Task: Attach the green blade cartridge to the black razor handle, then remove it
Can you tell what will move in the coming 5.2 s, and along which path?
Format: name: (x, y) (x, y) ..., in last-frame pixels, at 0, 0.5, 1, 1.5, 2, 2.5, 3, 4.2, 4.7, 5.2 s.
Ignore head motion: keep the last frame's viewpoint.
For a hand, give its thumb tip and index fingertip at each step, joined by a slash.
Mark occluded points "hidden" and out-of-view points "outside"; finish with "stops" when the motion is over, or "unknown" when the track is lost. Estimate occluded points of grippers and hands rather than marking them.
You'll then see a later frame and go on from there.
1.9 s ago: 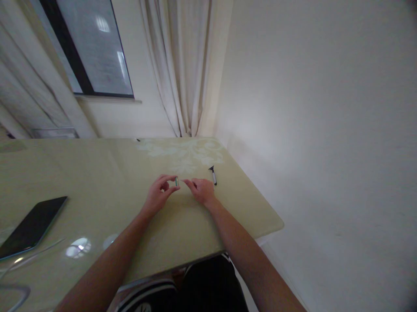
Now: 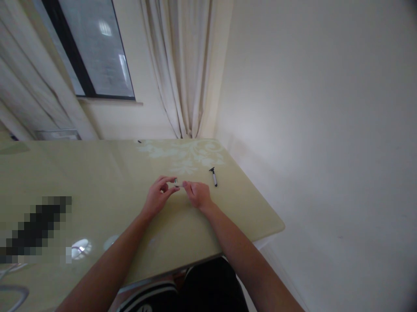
green blade cartridge: (176, 183) (176, 183) (177, 183) (177, 182) (179, 186) (178, 184) (179, 187) (199, 180) (202, 178) (202, 179)
small white cleaning brush: (181, 185) (184, 184) (186, 183) (182, 186) (184, 183) (188, 181) (184, 184) (230, 162) (225, 170) (224, 173)
left hand: (178, 187)/(176, 180) (178, 186)/(176, 179) (179, 187)/(178, 179) (179, 187)/(178, 179) (181, 188)/(179, 181) (179, 187)/(178, 179) (181, 189)/(179, 180) (198, 183)/(199, 177) (203, 181)/(202, 177) (203, 182)/(202, 177)
right hand: (183, 182)/(185, 189) (187, 180)/(190, 187) (188, 180)/(190, 188) (184, 182)/(188, 191) (185, 180)/(189, 188) (190, 178)/(193, 188) (187, 180)/(191, 189) (228, 163)/(223, 168) (226, 175)/(224, 179) (226, 177)/(225, 179)

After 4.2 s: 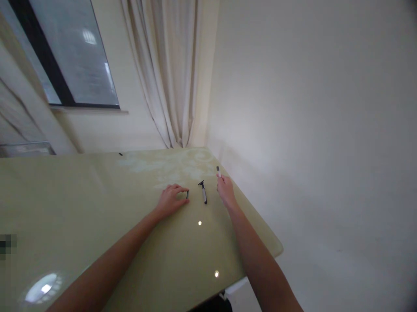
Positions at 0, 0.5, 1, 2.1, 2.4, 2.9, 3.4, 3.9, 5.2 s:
green blade cartridge: (188, 195) (191, 192) (191, 193) (192, 192) (191, 194) (191, 192) (191, 192) (191, 192) (128, 202)
black and silver razor handle: (204, 192) (204, 192) (204, 192) (204, 192) (204, 192) (204, 192) (204, 192) (204, 192) (164, 191)
small white cleaning brush: (220, 174) (215, 182) (214, 186) (219, 192) stops
left hand: (187, 198)/(188, 191) (192, 196)/(191, 190) (192, 196)/(191, 190) (192, 195)/(189, 186) (182, 196)/(182, 197) (185, 217)/(181, 223) (185, 216)/(183, 222) (185, 207)/(184, 206) (130, 204)/(131, 199)
right hand: (219, 175)/(213, 180) (217, 187)/(215, 192) (217, 189)/(216, 191) (197, 189)/(199, 192) (191, 196)/(195, 201) (197, 191)/(201, 200) (201, 188)/(205, 199) (211, 179)/(211, 188) (168, 195)/(168, 194)

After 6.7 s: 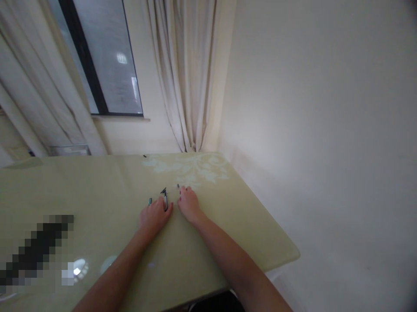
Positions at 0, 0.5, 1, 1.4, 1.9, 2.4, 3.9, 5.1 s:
green blade cartridge: (150, 201) (150, 201) (150, 201) (150, 201) (150, 201) (150, 201) (150, 201) (185, 199)
black and silver razor handle: (166, 198) (165, 198) (172, 190) (191, 193) (184, 198) (185, 203) hidden (195, 195)
gray-green blade cartridge: hidden hidden hidden hidden (178, 194) (179, 201) hidden (214, 194)
left hand: (172, 203)/(165, 208) (170, 203)/(163, 211) (173, 199)/(171, 205) (184, 204)/(181, 209) (180, 203)/(178, 187) (181, 205)/(183, 195) (182, 195)/(181, 195) (186, 203)/(185, 193)
right hand: (182, 198)/(180, 192) (179, 198)/(182, 191) (191, 190)/(188, 193) (189, 189)/(187, 195) (185, 198)/(180, 202) (185, 199)/(185, 209) unknown

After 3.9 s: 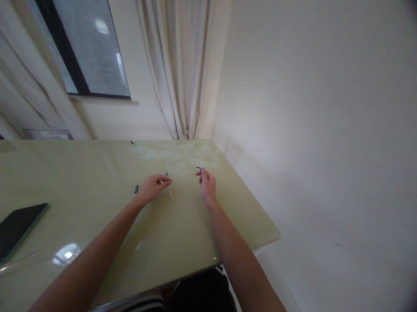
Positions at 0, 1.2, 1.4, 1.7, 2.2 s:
green blade cartridge: (136, 188) (172, 186) (172, 188) (173, 189) (169, 193)
black and silver razor handle: hidden (184, 182) (183, 183) (184, 185) (180, 190)
left hand: (171, 182)/(170, 182) (174, 190)/(173, 181) (174, 192)/(174, 182) (171, 186)/(171, 191) (173, 191)/(175, 198)

